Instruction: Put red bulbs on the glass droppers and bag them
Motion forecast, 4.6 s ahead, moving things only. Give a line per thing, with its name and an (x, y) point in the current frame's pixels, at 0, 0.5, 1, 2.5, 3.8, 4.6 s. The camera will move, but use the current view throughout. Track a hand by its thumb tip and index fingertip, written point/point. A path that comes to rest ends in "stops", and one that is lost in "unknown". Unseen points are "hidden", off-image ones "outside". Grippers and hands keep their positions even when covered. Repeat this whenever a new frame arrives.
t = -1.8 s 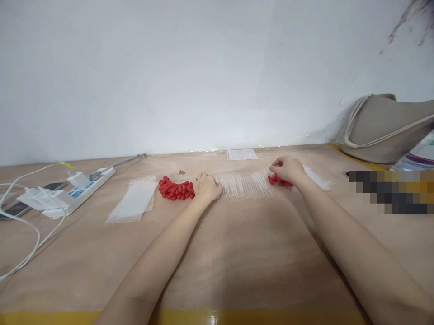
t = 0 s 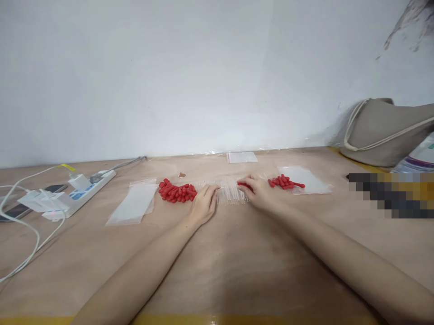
red rubber bulb: (241, 183) (237, 193) (236, 195) (241, 199) (241, 204) (245, 202)
clear glass dropper tube: (220, 189) (224, 192) (226, 196) (228, 201) stops
left hand: (215, 194)/(221, 189) (219, 196)/(224, 192) (217, 199)/(226, 195) (221, 204)/(222, 201) (224, 205)/(224, 208) (225, 206)/(228, 203)
right hand: (240, 186)/(237, 184) (236, 196)/(230, 192) (234, 199)/(230, 195) (237, 203)/(234, 199) (233, 206)/(233, 206) (235, 204)/(235, 203)

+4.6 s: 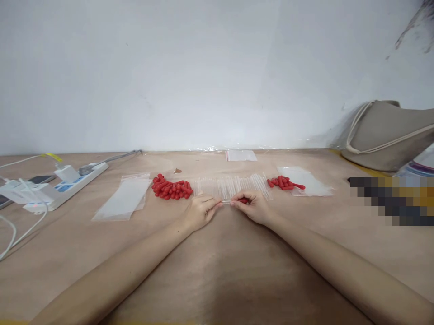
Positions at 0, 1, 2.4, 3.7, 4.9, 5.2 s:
red rubber bulb: (242, 201) (237, 201) (267, 170) hidden (262, 177) (262, 177)
clear glass dropper tube: (226, 202) (223, 202) (269, 184) (264, 164) (270, 188) (271, 187)
left hand: (221, 205)/(224, 202) (218, 205)/(221, 202) (218, 197)/(220, 196) (220, 198)/(222, 195) (215, 193)/(219, 190) (215, 193)/(219, 190)
right hand: (232, 203)/(231, 202) (231, 204)/(229, 202) (263, 174)/(268, 179) (266, 151)/(270, 153) (270, 180)/(268, 177) (269, 178)/(270, 175)

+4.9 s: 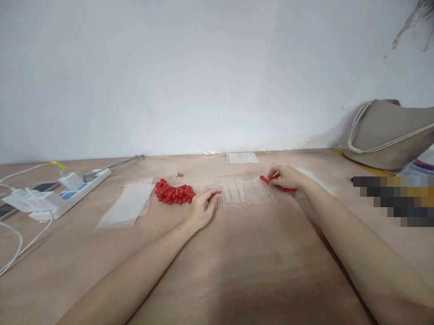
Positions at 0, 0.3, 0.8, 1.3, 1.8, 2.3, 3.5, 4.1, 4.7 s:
red rubber bulb: hidden (274, 173) (273, 156) (237, 192) (234, 195) (236, 199) (236, 203) stops
clear glass dropper tube: hidden hidden hidden (221, 192) (224, 196) (225, 201) (226, 204) stops
left hand: (218, 196)/(222, 193) (218, 196)/(222, 193) (218, 196)/(222, 191) (216, 197)/(222, 190) (219, 200)/(224, 196) (219, 203)/(227, 200) (219, 207)/(222, 204) (221, 208)/(224, 206) (222, 209)/(226, 206)
right hand: (273, 182)/(270, 179) (272, 180)/(273, 177) (269, 161)/(271, 157) (235, 197)/(240, 191) (231, 200)/(231, 196) (233, 202)/(229, 201) (236, 207)/(230, 204) stops

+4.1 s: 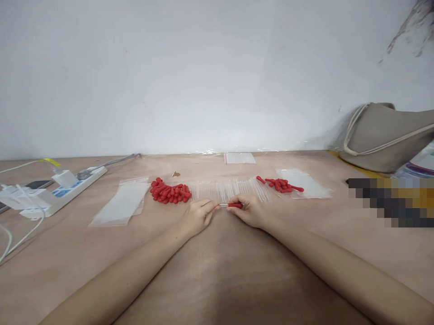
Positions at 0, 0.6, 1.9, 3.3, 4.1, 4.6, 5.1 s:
red rubber bulb: (235, 205) (235, 204) (264, 171) (277, 186) (269, 180) hidden hidden
clear glass dropper tube: (222, 205) (222, 205) (271, 184) (287, 204) (278, 188) hidden hidden
right hand: (229, 208)/(228, 206) (230, 209)/(228, 206) (257, 174)/(261, 175) (273, 194)/(286, 195) (273, 179)/(281, 189) (269, 187)/(277, 195) (264, 188)/(269, 189)

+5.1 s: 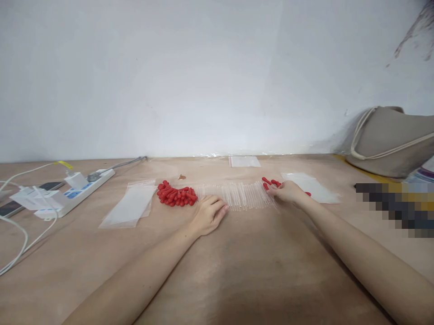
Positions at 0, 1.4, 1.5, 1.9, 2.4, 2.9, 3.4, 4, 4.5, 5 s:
red rubber bulb: hidden (240, 200) (238, 202) (238, 202) (239, 203) (239, 207) stops
clear glass dropper tube: hidden (224, 199) (226, 200) (227, 202) (229, 203) (228, 206) (228, 210) (228, 205) (227, 208) (228, 209)
left hand: (227, 208)/(227, 209) (218, 202)/(224, 198) (219, 203)/(226, 199) (221, 205)/(227, 200) (221, 207)/(229, 202) (217, 208)/(228, 204) (222, 212)/(227, 208) (221, 207)/(224, 202) (219, 210)/(223, 207) (221, 211)/(224, 209)
right hand: (269, 192)/(274, 193) (237, 202)/(232, 192) (237, 206)/(231, 198) (236, 206)/(231, 201) (235, 206)/(230, 204) (236, 209)/(232, 209) (233, 214)/(232, 213) (236, 209)/(233, 201) (239, 210)/(234, 210) (237, 212)/(235, 211)

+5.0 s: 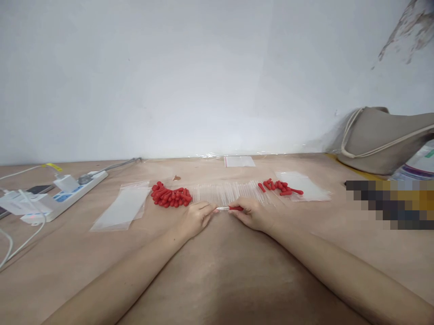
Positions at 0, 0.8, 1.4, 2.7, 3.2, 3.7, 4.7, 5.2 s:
red rubber bulb: (235, 208) (271, 173) (268, 182) hidden hidden hidden hidden hidden
clear glass dropper tube: (222, 209) (275, 189) (278, 198) hidden hidden hidden hidden hidden
red rubber bulb: hidden hidden hidden (270, 176) (260, 168) (240, 191) (233, 204) (235, 207)
clear glass dropper tube: hidden hidden hidden hidden hidden (217, 190) (222, 204) (225, 207)
left hand: (216, 212)/(219, 209) (218, 206)/(221, 204) (218, 208)/(219, 210) (220, 193)/(216, 190) (221, 188)/(211, 189) (220, 184)/(216, 190) (213, 208)/(220, 206) (211, 211)/(223, 207)
right hand: (232, 212)/(229, 211) (266, 172)/(266, 171) (263, 193)/(272, 193) (271, 178)/(272, 181) (261, 170)/(261, 170) (241, 192)/(238, 186) (232, 208)/(226, 204) (234, 210)/(227, 208)

